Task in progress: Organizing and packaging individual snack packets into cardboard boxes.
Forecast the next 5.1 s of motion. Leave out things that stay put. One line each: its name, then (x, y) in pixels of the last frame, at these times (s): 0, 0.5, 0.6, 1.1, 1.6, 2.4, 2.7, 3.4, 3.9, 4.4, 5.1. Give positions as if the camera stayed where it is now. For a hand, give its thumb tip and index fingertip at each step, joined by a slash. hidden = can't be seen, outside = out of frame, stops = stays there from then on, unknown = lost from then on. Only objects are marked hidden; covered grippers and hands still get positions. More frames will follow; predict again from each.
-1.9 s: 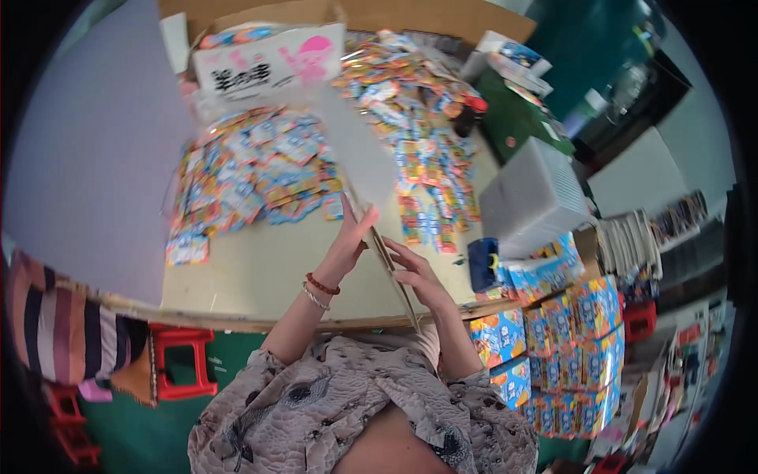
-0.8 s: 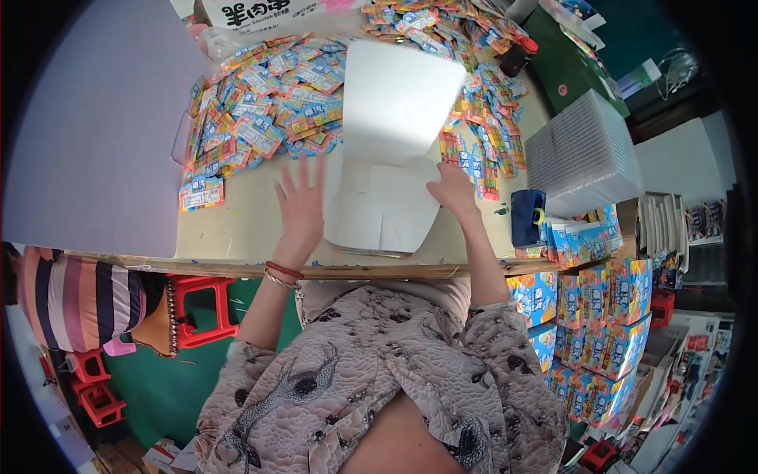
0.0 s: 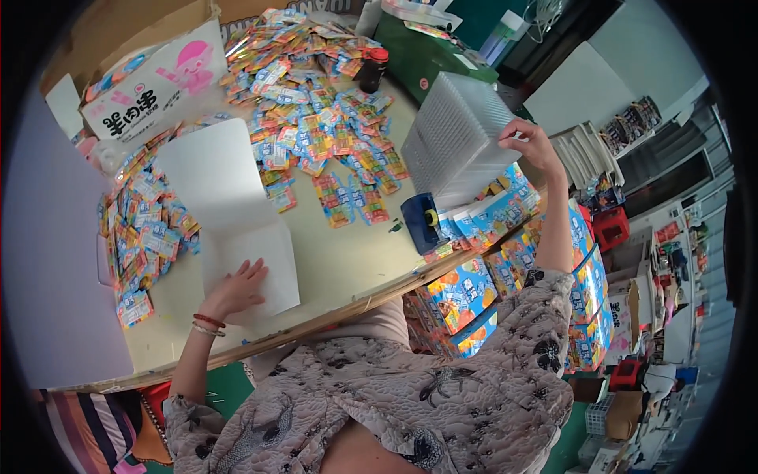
white cardboard display box with lid: (235, 225) (240, 229) (240, 229) (240, 229) (240, 229) (245, 218) (248, 219) (234, 250) (173, 262) stops
clear ribbed plastic tray: (476, 109) (478, 112) (479, 111) (480, 111) (414, 41) (259, 257) (266, 257) (262, 292) (199, 295) stops
colorful snack packet: hidden hidden hidden hidden hidden hidden hidden (251, 205) (251, 205) (251, 205) (272, 204)
left hand: (259, 304)/(263, 268) (254, 281)/(254, 246) (256, 280)/(258, 246) (312, 257)/(328, 228) (245, 269)/(176, 226) (291, 283)/(279, 270) (288, 284)/(275, 281) (231, 337)/(217, 316) (172, 335)/(161, 324) (286, 268)/(267, 241) (272, 215)/(247, 201)
right hand: (501, 144)/(503, 140) (506, 139)/(507, 141) (507, 138)/(508, 141) (499, 111)/(501, 114) (471, 41)/(473, 38) (241, 224)/(234, 222) (257, 230)/(245, 220) (290, 257)/(273, 232) (211, 256)/(205, 231) (348, 134)/(369, 125) (316, 165)/(346, 149)

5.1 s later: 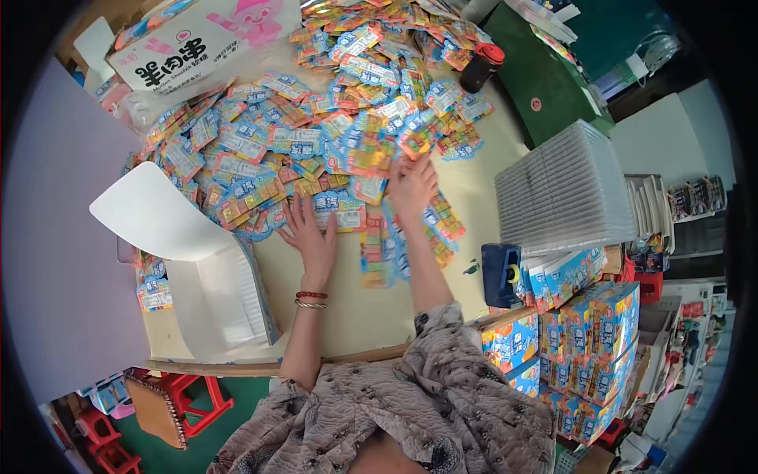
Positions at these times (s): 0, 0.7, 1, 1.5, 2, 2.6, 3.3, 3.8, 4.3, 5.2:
stack of colorful snack packets: hidden hidden hidden (420, 198) (441, 206) (372, 158) (343, 304) (347, 300) (360, 309) (358, 319)
colorful snack packet: (377, 255) (353, 263) stops
colorful snack packet: hidden (407, 249) (407, 249) (407, 249) (407, 249) (407, 249) (407, 249) (407, 249) (399, 254) (359, 284)
colorful snack packet: hidden (357, 134) (348, 141) (382, 142) (372, 139) (318, 207) (338, 327) hidden hidden hidden
left hand: (333, 216)/(305, 194) (360, 152)/(330, 131) (356, 166)/(324, 146) (386, 158)/(377, 152) (382, 163)/(366, 158) (326, 226)/(312, 217) (331, 323)/(312, 304) (336, 311)/(314, 270) (343, 327)/(339, 305) (344, 334)/(341, 316)
right hand: (394, 164)/(432, 154) (418, 166)/(414, 122) (424, 196)/(398, 154) (446, 214)/(434, 187) (467, 220)/(463, 195) (375, 186)/(392, 168) (377, 302)/(367, 286) (377, 288)/(373, 272) (403, 273)/(418, 257) (374, 300)/(363, 280)

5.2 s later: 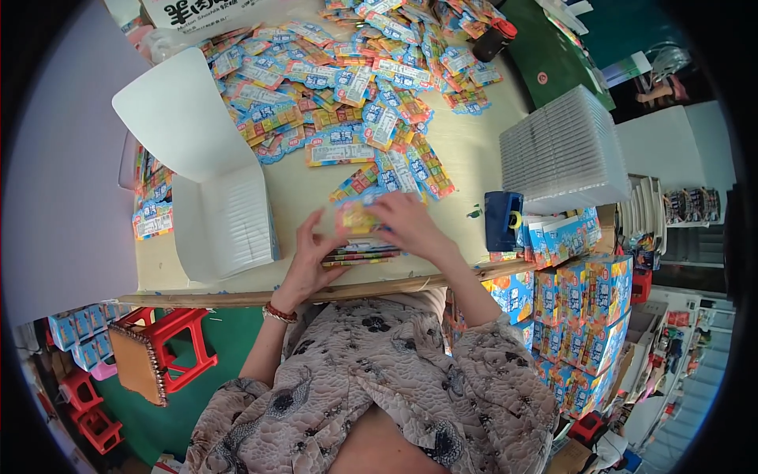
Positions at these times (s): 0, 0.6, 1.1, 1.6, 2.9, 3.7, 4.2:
colorful snack packet: hidden (402, 181) (401, 218) (404, 217) (426, 210) hidden hidden
left hand: (345, 267)/(345, 245) (348, 259)/(336, 212) (344, 275)/(344, 243) (344, 274)/(340, 238) (347, 285)/(338, 244) (347, 274)/(339, 230) (348, 270)/(338, 221)
right hand: (379, 232)/(370, 209) (376, 242)/(373, 221) (415, 213)/(408, 200) (428, 174)/(443, 162) (423, 209)/(433, 188) (385, 144)/(397, 117) (399, 154)/(406, 135)

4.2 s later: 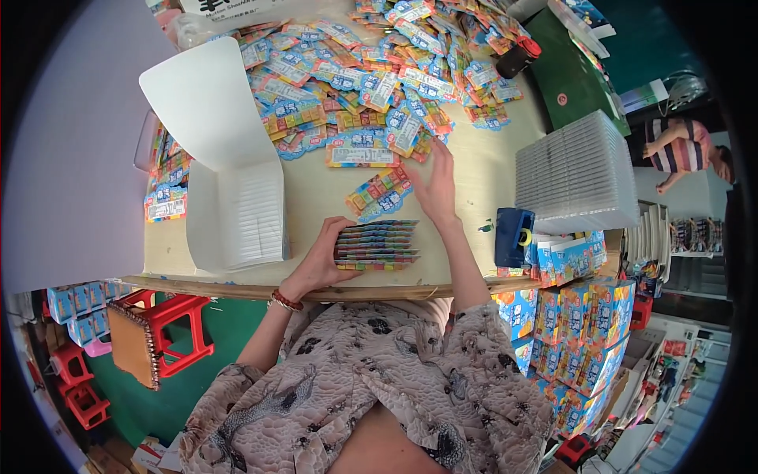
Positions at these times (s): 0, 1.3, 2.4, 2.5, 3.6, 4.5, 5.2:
stack of colorful snack packets: (375, 245) (372, 250) (385, 252) (385, 253) (371, 252) (372, 251) (241, 229)
colorful snack packet: (361, 149) (361, 149) (404, 217) (404, 218) hidden hidden hidden
colorful snack packet: (405, 134) (381, 227) hidden hidden hidden hidden hidden
left hand: (359, 273)/(355, 223) (356, 275)/(347, 228) (363, 278)/(359, 206) (364, 278)/(360, 206) (360, 283)/(332, 213) (352, 280)/(335, 209) (227, 269)/(190, 209)
right hand: (420, 163)/(430, 145) (412, 212)/(402, 212) (423, 231)/(417, 211) (426, 231)/(418, 211) (436, 248)/(414, 214) (410, 239)/(407, 219) (327, 224)/(331, 156)

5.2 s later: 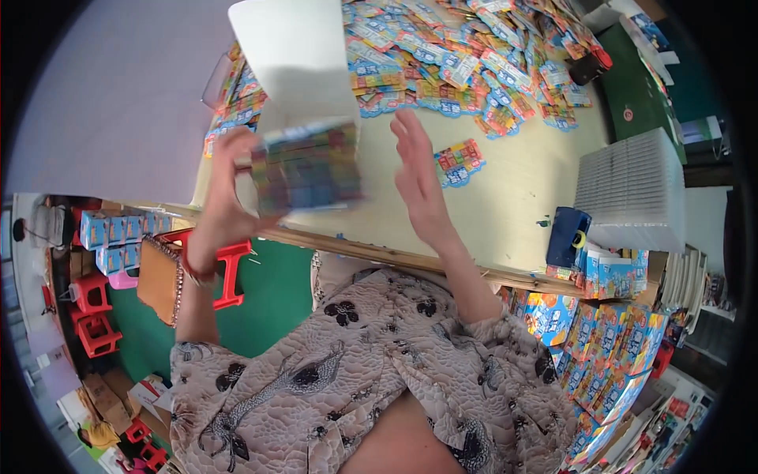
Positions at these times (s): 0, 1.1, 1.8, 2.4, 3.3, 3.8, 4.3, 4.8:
stack of colorful snack packets: (307, 169) (311, 180) (318, 181) (310, 183) stops
stack of colorful snack packets: hidden hidden hidden hidden hidden hidden (406, 66) (486, 132)
small bunch of colorful snack packets: hidden hidden hidden (369, 83) (369, 83) (369, 81) (386, 80) (447, 115)
left hand: (283, 207)/(259, 138) (298, 202)/(295, 150) (295, 214)/(306, 144) (296, 182)/(302, 145) (393, 123)/(357, 122) (392, 116)/(358, 118) (385, 103)/(376, 105) (435, 138)/(429, 132)
right hand: (402, 169)/(409, 113) (339, 190)/(335, 191) (386, 182)/(381, 174) (405, 81)/(432, 53) (418, 63)/(425, 63) (370, 65)/(407, 52) (409, 84)/(425, 69) (496, 146)/(496, 144)

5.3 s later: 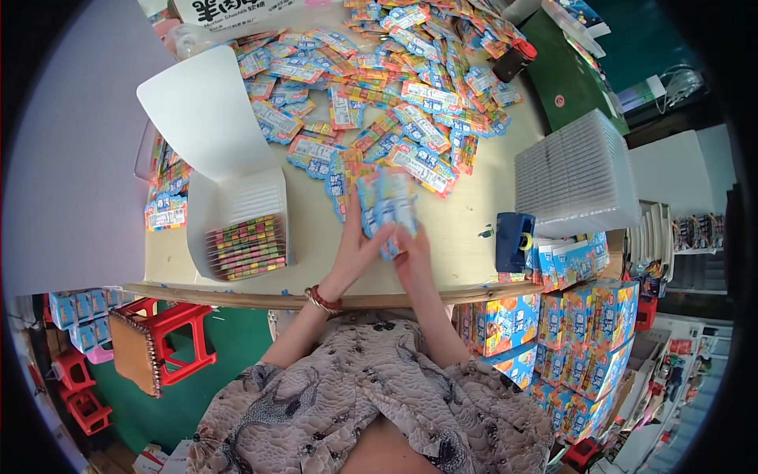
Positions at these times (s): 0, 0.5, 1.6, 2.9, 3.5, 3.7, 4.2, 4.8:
stack of colorful snack packets: (387, 207) (361, 266) (362, 267) (381, 260) (382, 268) (387, 261) (383, 261) (389, 257)
left hand: (391, 228)/(355, 185) (339, 278)/(352, 262) (345, 279)/(344, 250) (355, 275)/(364, 250) (364, 270)/(360, 221) (364, 273)/(371, 241) (362, 277)/(359, 251) (368, 278)/(368, 236)
right hand: (402, 225)/(404, 214) (391, 222)/(404, 219) (373, 198)/(353, 158) (428, 184)/(425, 178) (365, 233)/(354, 216) (371, 202)/(367, 186) (378, 176)/(364, 165) (426, 184)/(422, 156)

